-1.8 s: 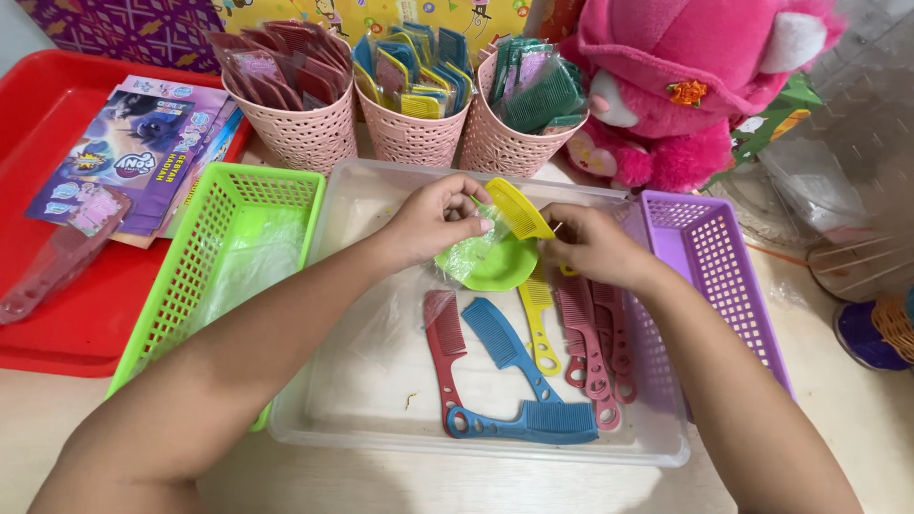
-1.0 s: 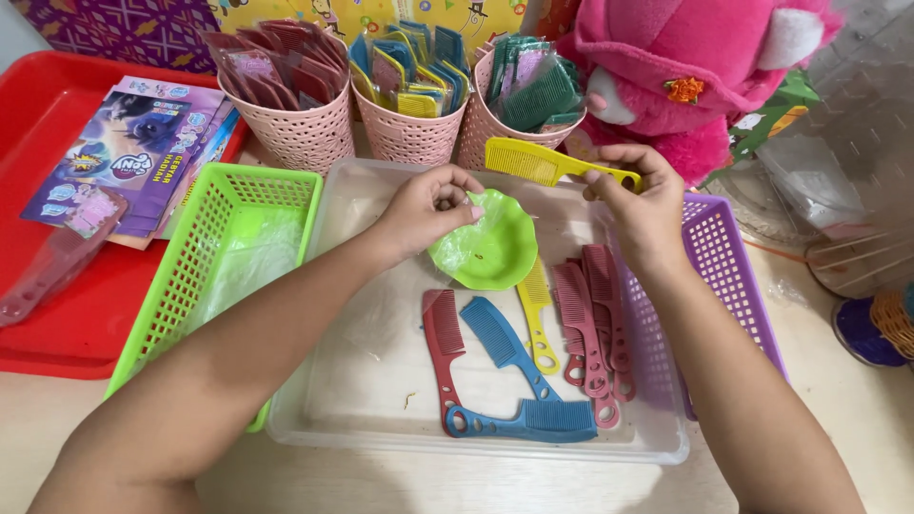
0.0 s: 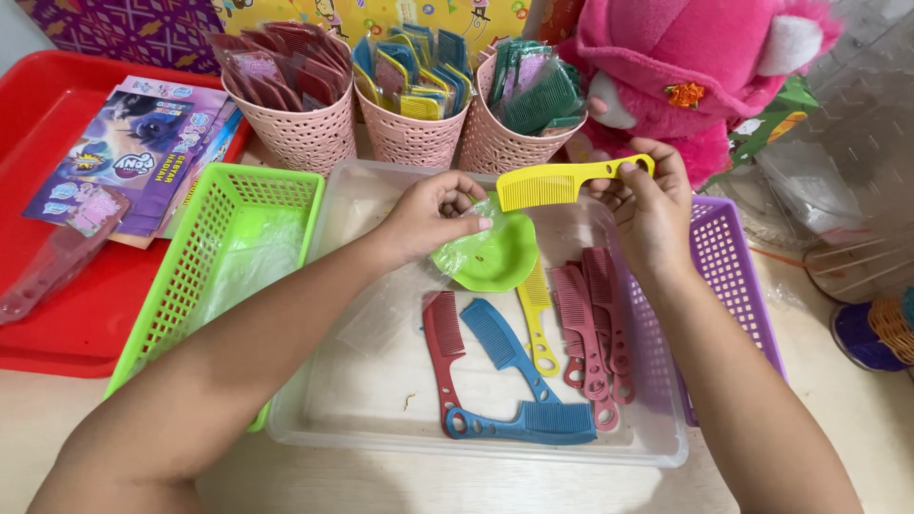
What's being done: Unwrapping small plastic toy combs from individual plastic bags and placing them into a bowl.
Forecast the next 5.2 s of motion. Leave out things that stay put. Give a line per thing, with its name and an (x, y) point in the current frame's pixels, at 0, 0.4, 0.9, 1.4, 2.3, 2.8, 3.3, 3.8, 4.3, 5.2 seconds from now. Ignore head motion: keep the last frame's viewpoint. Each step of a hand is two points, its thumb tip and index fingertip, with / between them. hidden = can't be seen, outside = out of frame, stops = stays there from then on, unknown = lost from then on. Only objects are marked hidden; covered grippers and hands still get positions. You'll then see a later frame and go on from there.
yellow plastic comb: (574, 178) (571, 179) (570, 179) (573, 182) (571, 182) (568, 186) (566, 192) (566, 190) (569, 193) (552, 199)
left hand: (487, 224)/(485, 196) (486, 215)/(487, 204) (485, 209)/(491, 204) (487, 218)/(490, 213) (486, 209)/(486, 213) (487, 214)/(489, 213) (488, 218)/(487, 214) (486, 208)/(486, 205) (488, 213)/(490, 211) (490, 225)/(489, 218)
right hand: (623, 166)/(635, 140) (623, 167)/(633, 147) (620, 166)/(631, 146) (628, 161)/(638, 144) (625, 160)/(633, 145) (623, 161)/(631, 145) (617, 164)/(624, 144) (620, 163)/(625, 145) (619, 165)/(626, 147) (602, 170)/(604, 148)

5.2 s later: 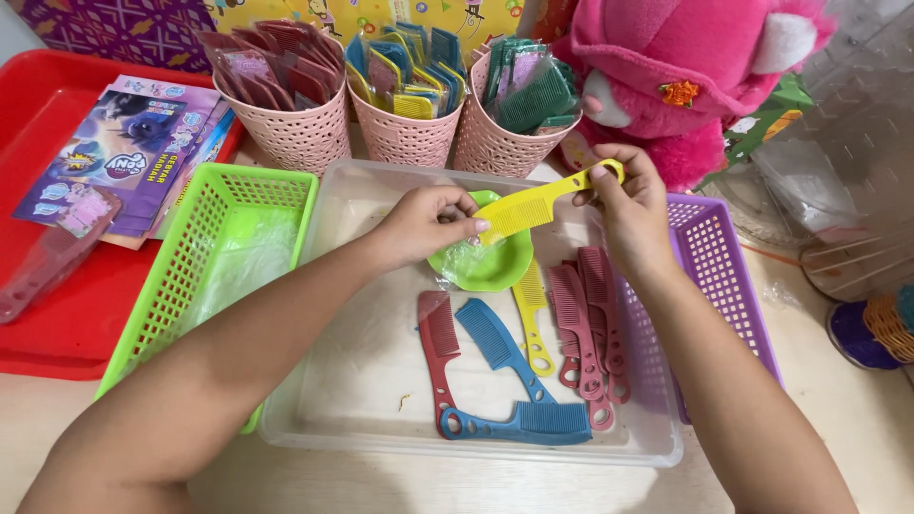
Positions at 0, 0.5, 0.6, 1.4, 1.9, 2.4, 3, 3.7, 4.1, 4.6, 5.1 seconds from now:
yellow plastic comb: (547, 198) (475, 246) (487, 235) (452, 253) (474, 245) (485, 229) (487, 225) (480, 221) (483, 221) (482, 223) (480, 213)
clear plastic sleeve bag: (458, 258) (455, 259) (466, 254) (468, 250) (488, 239) (504, 219) (511, 210) (506, 200) (508, 200) (510, 202) (504, 195)
small pink paper label: hidden hidden hidden hidden hidden hidden hidden hidden hidden (661, 213) (579, 155)
left hand: (485, 225)/(484, 218) (488, 230)/(489, 220) (484, 227)/(485, 218) (482, 229)/(484, 226) (485, 248)/(490, 218) (481, 250)/(485, 219) (480, 246)/(484, 216) (475, 238)/(479, 209) (476, 237)/(479, 209) (473, 235)/(480, 208) (474, 232)/(479, 196)
right hand: (597, 169)/(599, 148) (537, 227)/(518, 193) (549, 209)/(535, 176) (533, 224)/(518, 211) (555, 197)/(547, 195) (565, 183)/(555, 182) (577, 172)/(570, 170) (656, 305)/(643, 269) (653, 296)/(641, 273) (658, 222)/(657, 214) (600, 175)/(587, 157)

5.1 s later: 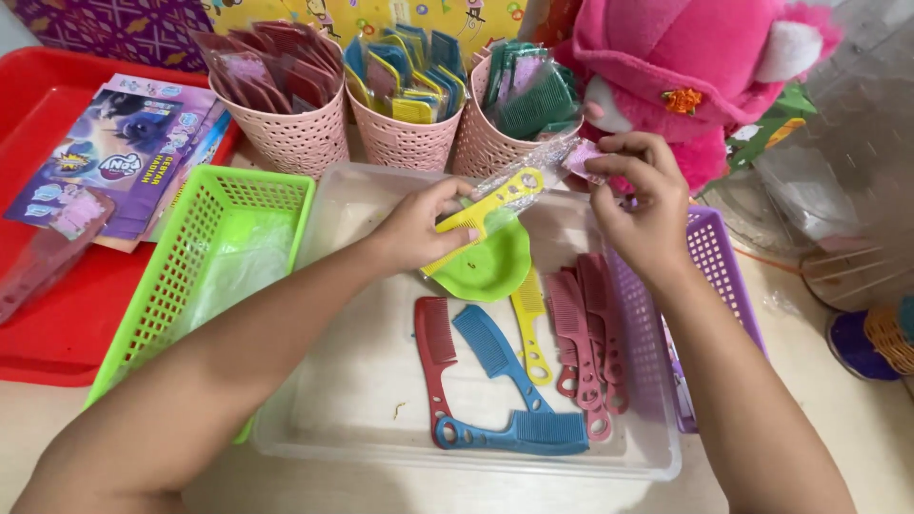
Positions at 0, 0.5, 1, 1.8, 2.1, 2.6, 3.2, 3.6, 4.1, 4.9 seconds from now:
clear plastic sleeve bag: (506, 198) (501, 193) (504, 205) (504, 206) (505, 208) (505, 210) (503, 216) (495, 220) stops
small pink paper label: (583, 160) (539, 238) (558, 213) (589, 171) (619, 149) (604, 164) (566, 181) (555, 190) (556, 183) (553, 182)
left hand: (475, 236)/(480, 199) (472, 217)/(474, 190) (471, 230)/(481, 198) stops
right hand: (603, 180)/(590, 162) (584, 198)/(574, 189) (544, 253)/(541, 244) (602, 170)/(605, 151) (625, 160)/(658, 129) (614, 170)/(627, 143) (587, 171)/(594, 155) (573, 174)/(573, 160) (597, 166)/(599, 168) (581, 179)/(576, 177)

